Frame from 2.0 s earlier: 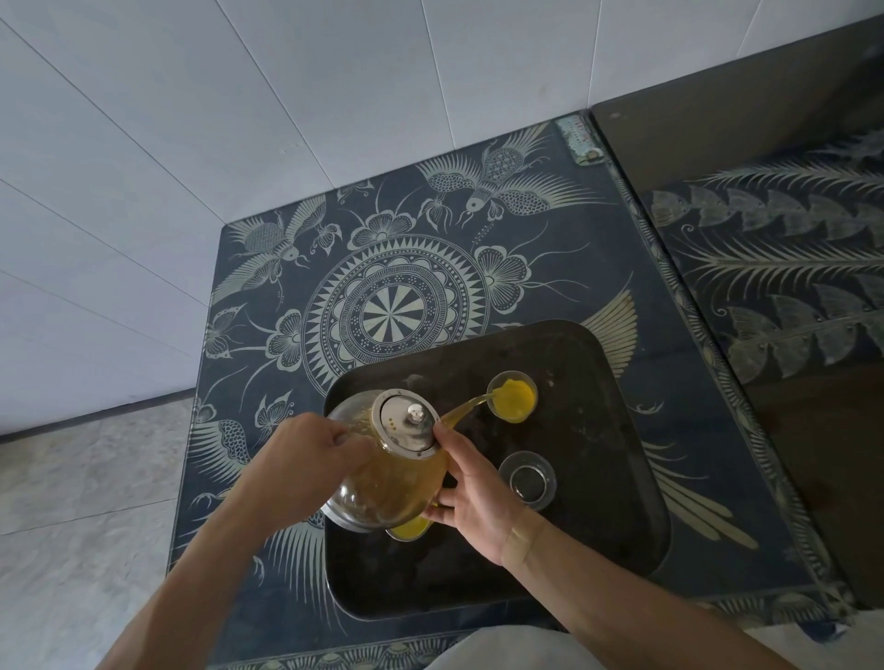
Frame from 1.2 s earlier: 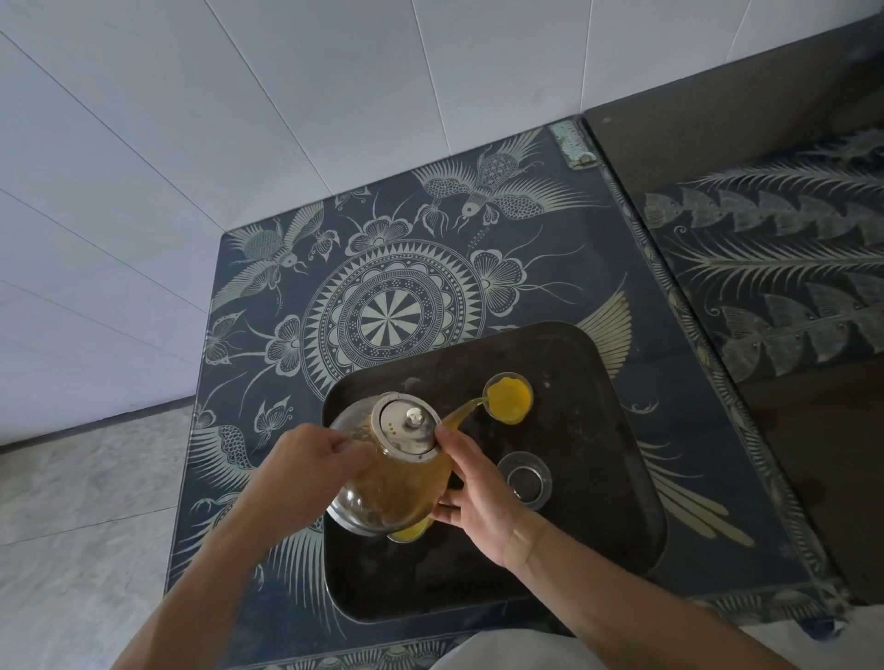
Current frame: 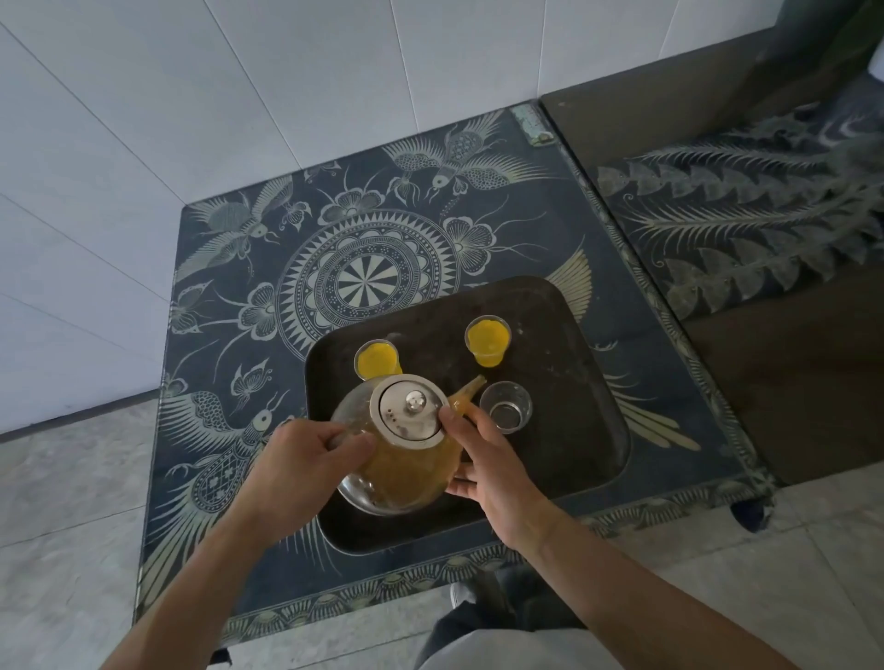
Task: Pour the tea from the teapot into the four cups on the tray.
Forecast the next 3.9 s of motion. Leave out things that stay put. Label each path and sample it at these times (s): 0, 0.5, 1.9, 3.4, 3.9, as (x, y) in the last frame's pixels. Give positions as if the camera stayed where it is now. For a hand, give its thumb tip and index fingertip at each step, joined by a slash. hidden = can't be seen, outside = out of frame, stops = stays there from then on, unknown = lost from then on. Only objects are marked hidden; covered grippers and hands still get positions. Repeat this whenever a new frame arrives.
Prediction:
glass teapot with metal lid: (396, 445) (407, 461) (395, 471) (373, 462) (369, 464)
left hand: (369, 436)/(339, 473) (388, 446)/(356, 478) (378, 444)/(353, 471) (367, 430)/(329, 466) (364, 427)/(328, 459)
right hand: (442, 414)/(440, 402) (459, 429)/(448, 421) (448, 434)/(431, 431) (432, 427)/(414, 426) (427, 432)/(406, 433)

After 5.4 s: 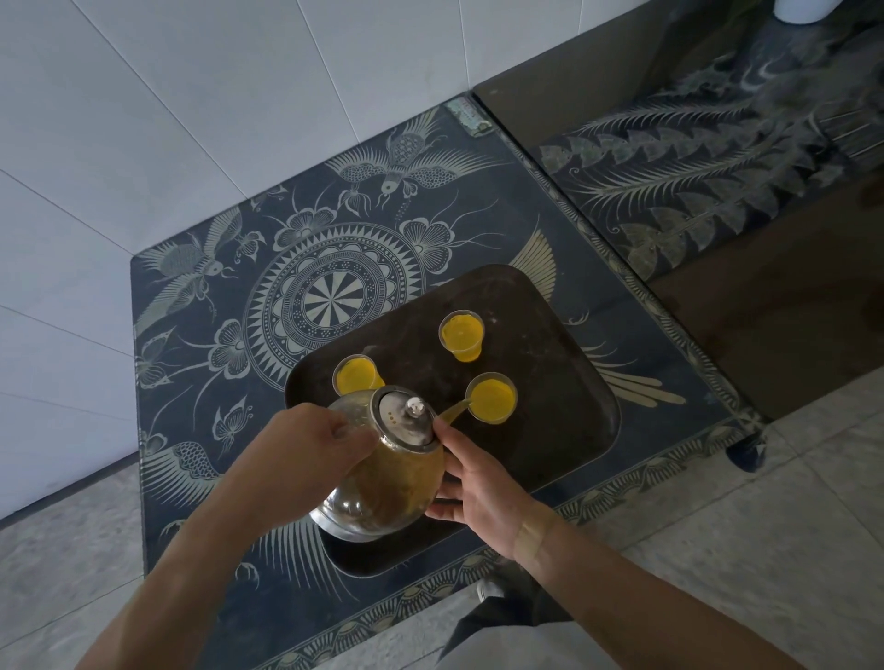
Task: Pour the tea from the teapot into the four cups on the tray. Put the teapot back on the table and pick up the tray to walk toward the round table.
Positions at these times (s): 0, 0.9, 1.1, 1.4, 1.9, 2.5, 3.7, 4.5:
glass teapot with metal lid: (380, 463) (404, 419) (381, 400) (314, 400) (221, 460) (201, 487) stops
left hand: (373, 427)/(343, 465) (370, 413)/(356, 462) (339, 407)/(347, 448) (275, 428)/(266, 472) (173, 513)/(174, 550) (162, 535)/(176, 558) (160, 489)/(164, 500) (301, 434)/(296, 441)
right hand: (433, 421)/(413, 431) (426, 374)/(440, 356) (388, 355)/(408, 326) (312, 360)/(333, 326) (188, 431)/(206, 394) (157, 473)/(185, 426) (232, 395)/(245, 367) (531, 341)/(538, 316)

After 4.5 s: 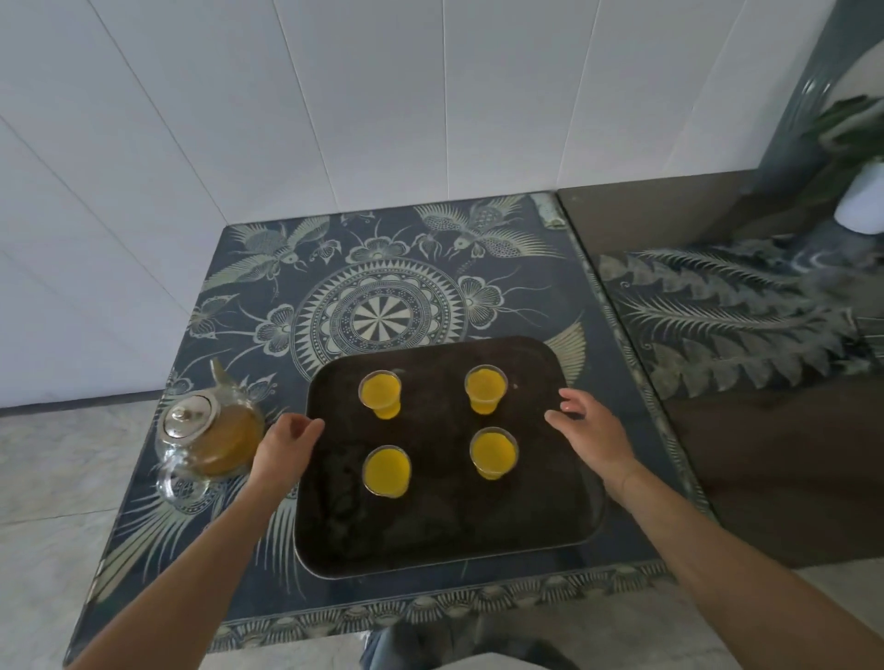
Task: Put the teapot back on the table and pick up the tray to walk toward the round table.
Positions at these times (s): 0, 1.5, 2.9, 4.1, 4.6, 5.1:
dark rectangular tray: (445, 452) (447, 450) (431, 517) outside outside outside
clear plastic cup: (485, 388) (491, 393) (446, 427) outside outside outside
clear plastic cup: (493, 453) (498, 459) (485, 497) outside outside outside
clear plastic cup: (381, 394) (383, 398) (332, 486) outside outside hidden
clear plastic cup: (387, 471) (389, 478) (379, 580) outside outside outside
left hand: (319, 421)/(310, 426) (308, 469)/(307, 444) (272, 616)/(270, 583) outside outside unknown
right hand: (547, 412)/(559, 394) (571, 439)/(571, 422) (547, 446)/(533, 420) (330, 625)/(306, 614) outside outside

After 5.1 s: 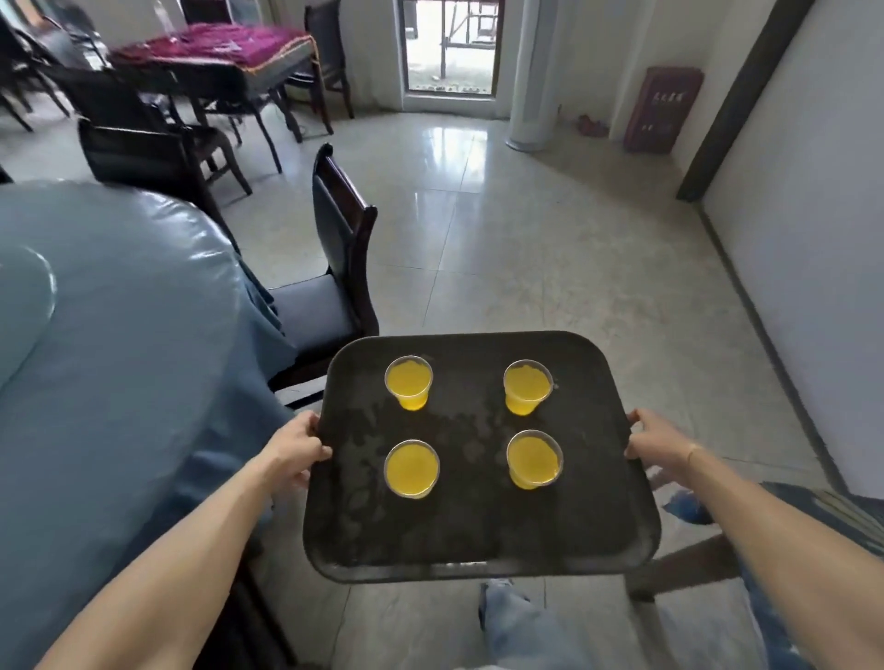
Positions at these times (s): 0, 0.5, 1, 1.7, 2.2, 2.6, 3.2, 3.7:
dark rectangular tray: (477, 450) (419, 398) (358, 384) (223, 403) (143, 421) (117, 419) (107, 419) (106, 419)
clear plastic cup: (528, 385) (439, 331) (354, 316) (213, 335) (126, 358) (91, 363) (78, 373) (77, 374)
clear plastic cup: (533, 460) (466, 387) (397, 359) (263, 371) (185, 385) (155, 381) (143, 382) (141, 383)
clear plastic cup: (409, 381) (335, 363) (262, 381) (110, 416) (16, 454) outside stops
clear plastic cup: (412, 468) (367, 438) (320, 439) (183, 462) (107, 487) (93, 481) (94, 473) (93, 471)
left hand: (326, 450)/(329, 435) (272, 459)/(267, 448) (229, 493)/(218, 487) (77, 537)/(67, 527) outside outside (10, 557)/outside (6, 552)/outside
right hand: (627, 453)/(620, 436) (537, 350)/(520, 341) (449, 310)/(432, 304) (313, 317)/(297, 312) (234, 326)/(218, 324) (200, 322)/(183, 322) (175, 325)/(162, 327) (166, 327)/(158, 329)

